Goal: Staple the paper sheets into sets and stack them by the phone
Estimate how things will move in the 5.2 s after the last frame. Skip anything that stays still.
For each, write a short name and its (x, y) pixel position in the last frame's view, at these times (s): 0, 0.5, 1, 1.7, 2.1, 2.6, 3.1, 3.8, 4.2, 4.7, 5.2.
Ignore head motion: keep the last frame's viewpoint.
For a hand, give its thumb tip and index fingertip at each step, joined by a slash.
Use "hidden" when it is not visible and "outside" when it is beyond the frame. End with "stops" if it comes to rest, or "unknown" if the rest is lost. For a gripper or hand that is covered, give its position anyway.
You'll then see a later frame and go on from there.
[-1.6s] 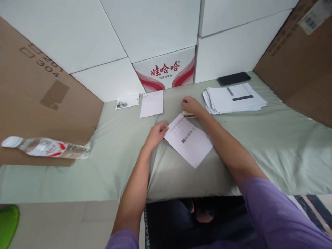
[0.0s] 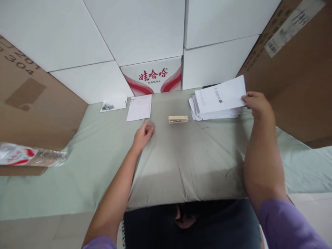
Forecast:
white paper set with QR code: (222, 96) (218, 102) (215, 106) stops
printed form set with round stamp: (140, 108) (140, 108) (140, 108) (140, 108) (140, 108) (140, 107) (140, 105) (140, 104) (140, 104) (140, 104) (147, 122)
left hand: (153, 129)/(152, 128) (153, 129)/(153, 129) (154, 130)/(154, 129) (144, 125)/(144, 123) (148, 116)/(149, 116) (145, 115)/(145, 117) (148, 118)/(149, 115) (146, 114)/(147, 115) (145, 113)/(145, 115) (135, 108)/(136, 108) (125, 109)/(126, 106)
right hand: (242, 100)/(242, 100) (238, 104)/(235, 103) (233, 108)/(237, 101) (171, 121)/(173, 118) (171, 120)/(173, 118) (172, 120)/(173, 118) (172, 119)/(173, 118) (172, 120)/(173, 118) (171, 119)/(173, 118) (172, 120)/(173, 119) (169, 115)/(168, 105)

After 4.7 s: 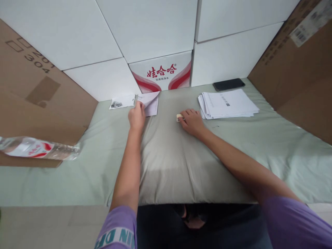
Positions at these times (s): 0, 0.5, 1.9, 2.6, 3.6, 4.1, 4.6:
printed form set with round stamp: (147, 101) (155, 120) (166, 120) (163, 130) (182, 143) (195, 143) (196, 143)
left hand: (143, 106)/(143, 106) (134, 106)/(135, 103) (153, 124)/(153, 123) unknown
right hand: (180, 118)/(181, 117) (178, 113)/(176, 103) unknown

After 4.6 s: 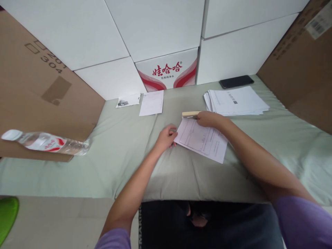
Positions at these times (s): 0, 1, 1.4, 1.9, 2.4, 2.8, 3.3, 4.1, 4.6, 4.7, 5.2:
printed form set with round stamp: (202, 140) (196, 139) (195, 138) (195, 138) (194, 137) (186, 134) (164, 104) (240, 91) (235, 99) stops
cream stapler: (190, 115) (184, 115) (200, 113) (199, 114) (200, 113) (192, 115) stops
left hand: (180, 133)/(178, 129) (177, 133)/(177, 130) (178, 133)/(177, 130) (179, 132)/(177, 131) (178, 132)/(177, 131) (166, 130)/(163, 131) (146, 118)/(142, 120) (168, 128)/(167, 130) stops
right hand: (199, 122)/(197, 122) (183, 107)/(182, 110) (184, 107)/(182, 108) (182, 108)/(179, 107) (181, 107)/(180, 108) (183, 101)/(182, 104) (182, 100)/(181, 104) (258, 94)/(262, 97) (257, 98)/(260, 97) (257, 100)/(260, 96) (257, 97)/(260, 93)

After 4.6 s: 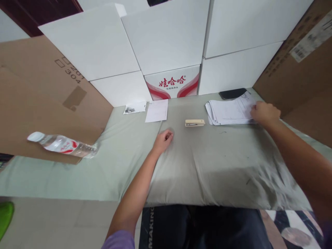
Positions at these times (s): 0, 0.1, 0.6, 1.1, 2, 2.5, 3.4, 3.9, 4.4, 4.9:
left hand: (173, 135)/(172, 137) (173, 135)/(173, 137) (173, 136)/(173, 137) (173, 135)/(173, 137) (163, 122)/(163, 116) (162, 117)/(163, 118) (161, 119)/(164, 118) (164, 117)/(164, 119) (161, 114)/(161, 115) (141, 100)/(136, 97)
right hand: (254, 109)/(257, 107) (254, 110)/(256, 107) (253, 107)/(256, 105) (239, 102)/(253, 93) (186, 112)/(188, 119) (186, 111)/(188, 119) (185, 111)/(188, 119) (186, 111)/(188, 119) (186, 111)/(188, 119) (179, 113)/(179, 102)

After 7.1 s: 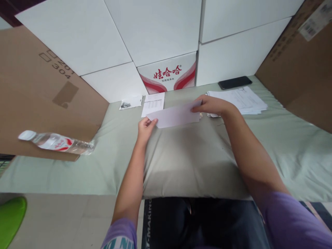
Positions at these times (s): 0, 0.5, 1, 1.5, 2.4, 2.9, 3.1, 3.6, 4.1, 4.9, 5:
printed form set with round stamp: (174, 116) (177, 120) (168, 137) (182, 143) (187, 141) (188, 142) (188, 142) (191, 142) (191, 142) (172, 132) (172, 129)
cream stapler: (187, 114) (187, 114) (187, 114) (187, 114) (184, 115) (184, 116) (183, 116) (183, 116) (200, 115) (191, 116) (191, 116)
left hand: (158, 120)/(158, 117) (156, 122)/(157, 122) (151, 115)/(157, 113) (167, 128)/(167, 132) (170, 126)/(171, 129) (170, 126)/(171, 129) (170, 126)/(171, 129) (173, 128)/(173, 132) (173, 128)/(173, 132) (157, 121)/(154, 125) (155, 120)/(153, 123)

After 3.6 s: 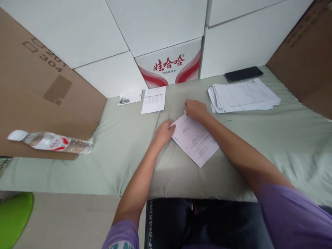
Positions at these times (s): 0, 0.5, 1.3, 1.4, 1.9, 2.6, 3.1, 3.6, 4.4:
printed form set with round stamp: (195, 140) (195, 140) (174, 129) (174, 127) (168, 105) (267, 76) (251, 88) (247, 89) (244, 93)
cream stapler: (187, 112) (205, 110) (195, 112) stops
left hand: (175, 125)/(176, 129) (175, 126)/(176, 129) (158, 118)/(155, 122) (156, 117)/(154, 120) (149, 111)/(147, 116) (167, 117)/(165, 119) (169, 118)/(167, 121) stops
right hand: (188, 108)/(187, 107) (189, 108)/(187, 104) (187, 97)/(188, 103) (186, 96)/(188, 103) (182, 108)/(184, 107) (296, 72)/(293, 69) (279, 82)/(275, 82) (274, 83)/(270, 82) (257, 74)/(261, 68)

